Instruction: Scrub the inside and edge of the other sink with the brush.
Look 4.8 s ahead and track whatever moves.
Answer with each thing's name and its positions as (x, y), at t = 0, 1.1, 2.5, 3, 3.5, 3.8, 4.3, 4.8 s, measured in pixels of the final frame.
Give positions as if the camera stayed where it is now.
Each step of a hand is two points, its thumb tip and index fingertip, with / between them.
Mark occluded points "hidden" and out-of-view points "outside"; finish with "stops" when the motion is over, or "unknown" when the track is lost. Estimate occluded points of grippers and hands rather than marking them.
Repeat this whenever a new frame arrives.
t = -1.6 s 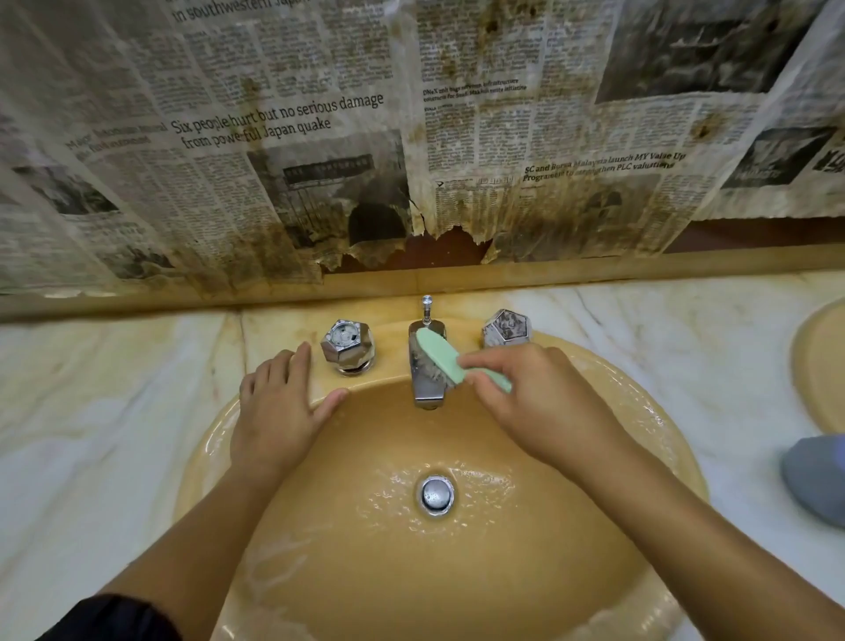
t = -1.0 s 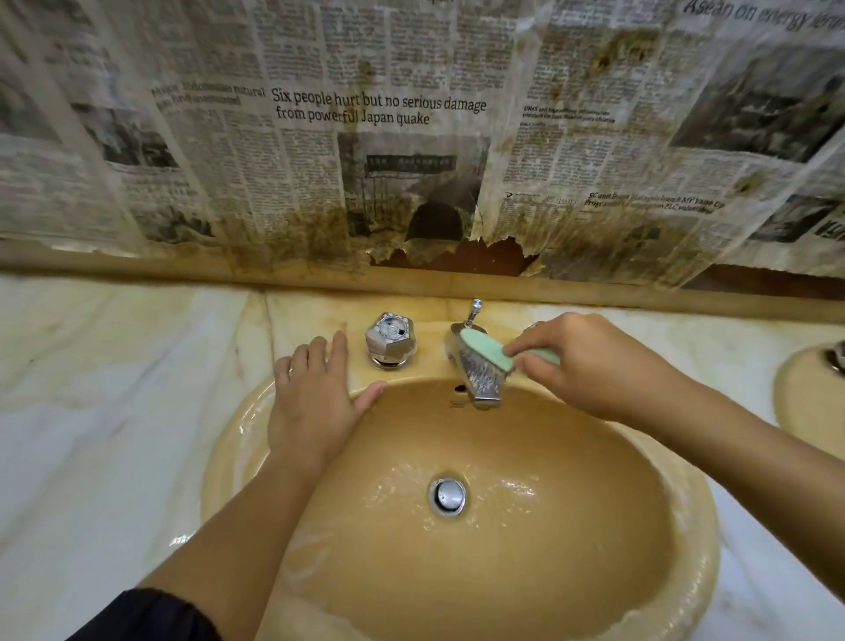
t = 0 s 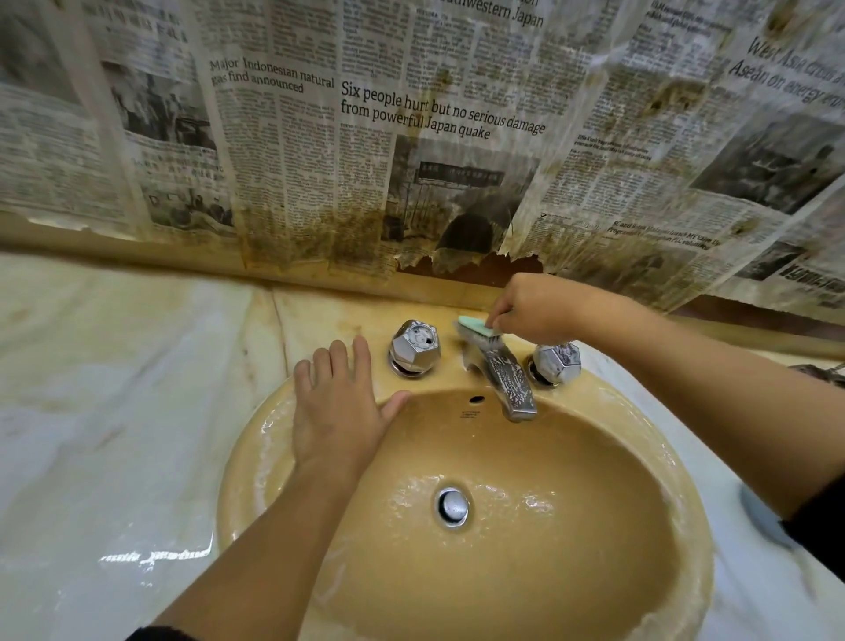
light green scrub brush: (481, 328) (519, 335) (455, 350) (474, 378) (502, 377) (580, 376) (534, 394) (557, 402)
right hand: (497, 321)/(492, 333) (537, 337)/(531, 340) (453, 351)/(484, 341) (480, 362)/(506, 364) (512, 368)/(519, 372) (606, 394)/(593, 375) (538, 404)/(537, 402) (567, 409)/(561, 411)

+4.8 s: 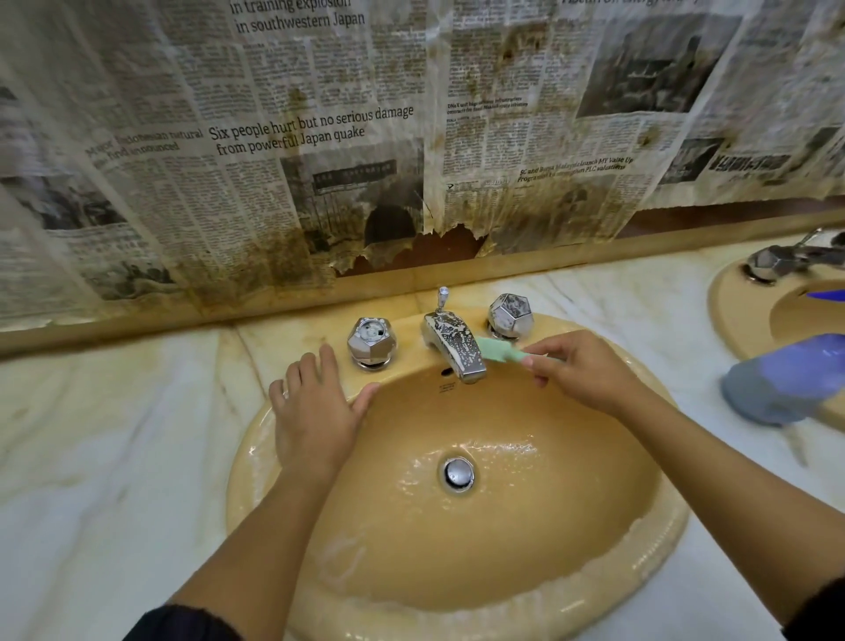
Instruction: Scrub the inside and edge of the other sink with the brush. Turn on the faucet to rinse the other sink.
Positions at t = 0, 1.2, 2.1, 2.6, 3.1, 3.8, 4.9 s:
light green scrub brush: (512, 354) (788, 486) hidden hidden hidden hidden (753, 454)
faceted chrome faucet knob: (510, 316) (510, 316) (514, 315) (492, 314) (498, 321) (502, 317) (510, 316)
left hand: (370, 380)/(321, 351) (697, 527)/(679, 484) (366, 425)/(346, 393) (347, 434)/(317, 389) (356, 437)/(321, 391) (358, 435)/(321, 387) (357, 460)/(322, 398)
right hand: (523, 358)/(518, 361) outside/(841, 516) (539, 326)/(549, 281) (491, 326)/(499, 307) (505, 342)/(483, 315) (504, 334)/(493, 289) (475, 385)/(448, 377)

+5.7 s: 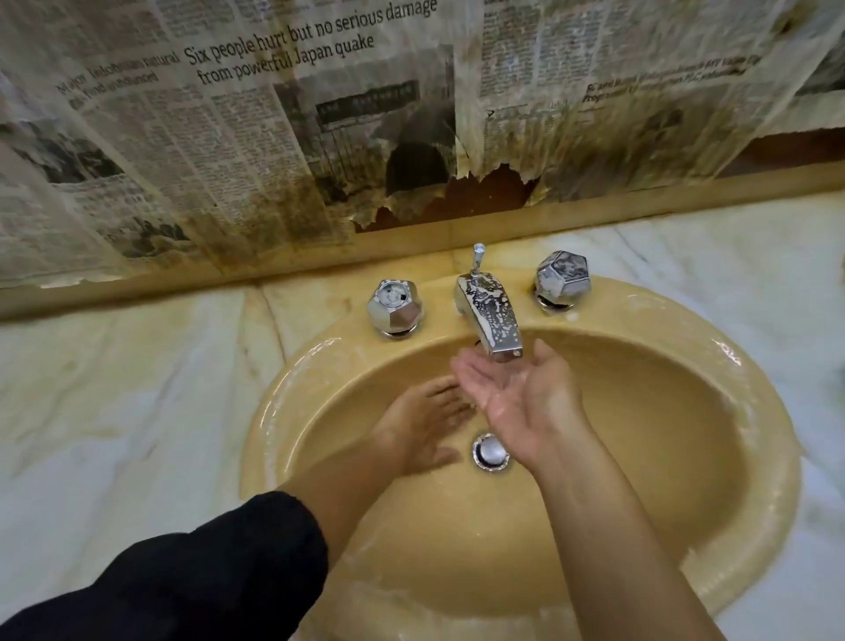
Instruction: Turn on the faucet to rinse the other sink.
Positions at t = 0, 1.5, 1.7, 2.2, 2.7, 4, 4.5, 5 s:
left hand: (467, 447)/(479, 390) (427, 485)/(432, 441) (394, 492)/(384, 430) (318, 522)/(328, 479) (366, 487)/(371, 413) (408, 496)/(402, 496) (421, 530)/(415, 494) (436, 539)/(425, 512)
right hand: (530, 346)/(493, 350) (575, 396)/(524, 381) (508, 378)/(478, 363) (434, 387)/(399, 389) (466, 397)/(426, 406) (500, 418)/(469, 446) (496, 457)/(480, 496) (502, 354)/(473, 356)

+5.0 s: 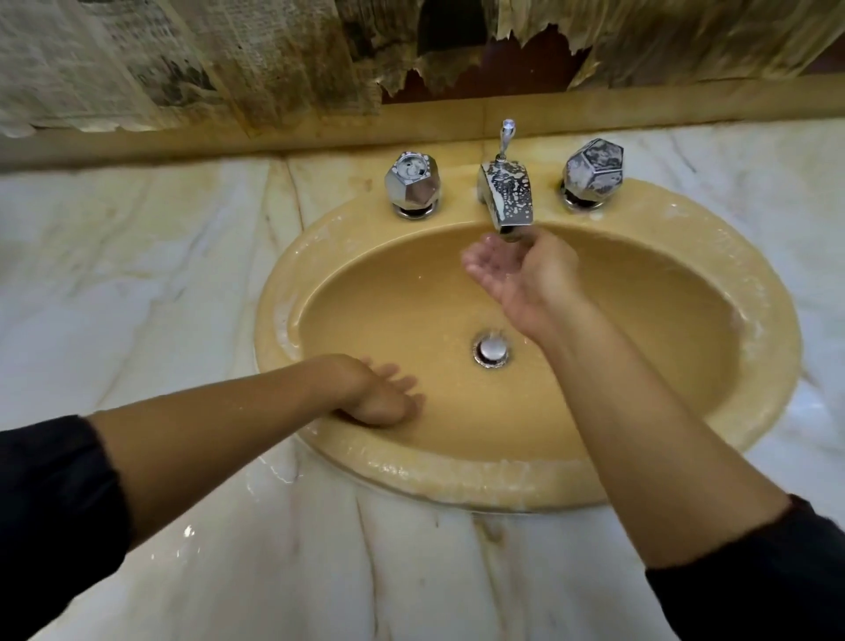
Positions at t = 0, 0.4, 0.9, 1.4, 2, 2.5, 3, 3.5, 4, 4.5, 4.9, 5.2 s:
left hand: (424, 408)/(419, 392) (553, 433)/(546, 420) (430, 389)/(440, 373) (433, 390)/(441, 374) (434, 392)/(443, 373) (433, 391)/(443, 376) (438, 385)/(451, 370) (534, 233)/(498, 257) (718, 366)/(665, 355) (511, 417)/(483, 445) (587, 424)/(576, 425) (496, 437)/(481, 444)
right hand: (512, 240)/(482, 239) (612, 279)/(589, 306) (526, 257)/(502, 254) (623, 306)/(595, 284) (639, 269)/(619, 253) (517, 276)/(481, 264) (672, 344)/(649, 324) (815, 288)/(763, 284) (735, 175)/(688, 199) (498, 251)/(474, 265) (589, 253)/(575, 281) (482, 262)/(459, 278)

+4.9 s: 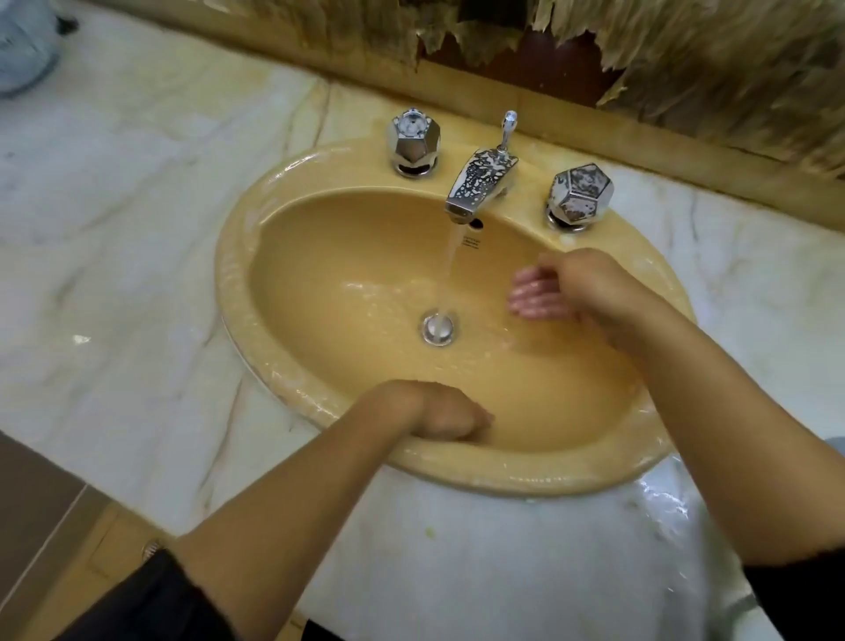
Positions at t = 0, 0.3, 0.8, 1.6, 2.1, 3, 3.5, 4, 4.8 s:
left hand: (467, 417)/(467, 419) (379, 388)/(374, 393) (450, 429)/(431, 429) (338, 305)/(358, 298) (364, 241)/(394, 196) (381, 220)/(402, 179) (454, 156)/(483, 139) (527, 152)/(537, 158) (495, 140)/(517, 142)
right hand: (540, 269)/(516, 289) (430, 233)/(401, 237) (495, 229)/(465, 233) (449, 266)/(420, 252) (477, 250)/(461, 233) (488, 231)/(456, 225) (504, 125)/(471, 146) (532, 233)/(499, 217) (522, 80)/(485, 102)

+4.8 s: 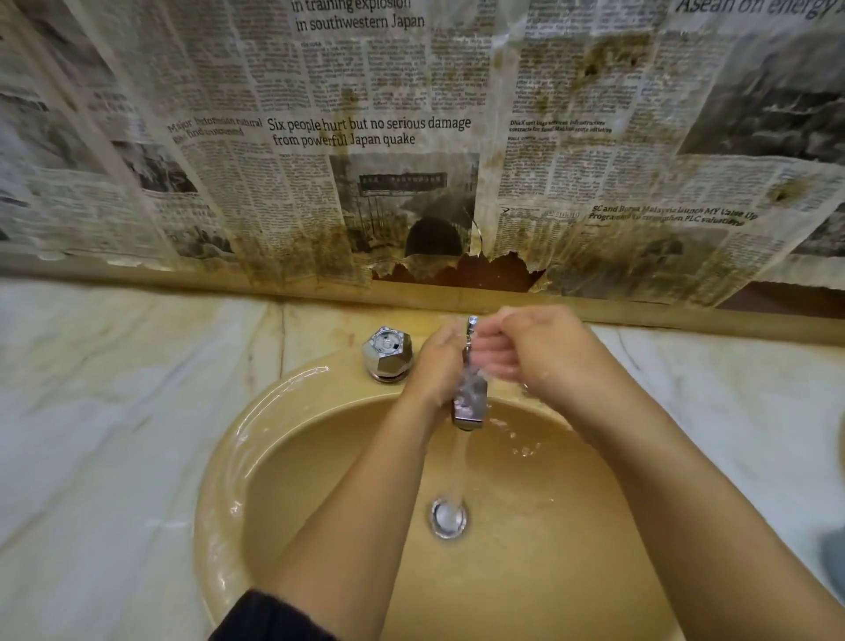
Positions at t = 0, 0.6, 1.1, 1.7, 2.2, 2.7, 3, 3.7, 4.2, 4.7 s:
left hand: (466, 341)/(484, 337) (464, 371)/(469, 340) (482, 323)/(495, 344) (457, 373)/(460, 345) (399, 373)/(423, 374) (488, 341)/(496, 343) (487, 328)/(495, 340) (325, 400)/(356, 400) (306, 424)/(345, 404) (320, 399)/(360, 367)
right hand: (501, 316)/(471, 333) (472, 421)/(456, 412) (508, 273)/(486, 287) (496, 428)/(468, 435) (491, 398)/(451, 395) (531, 320)/(499, 335) (528, 282)/(499, 290) (486, 459)/(468, 437) (414, 356)/(400, 340) (472, 457)/(475, 436)

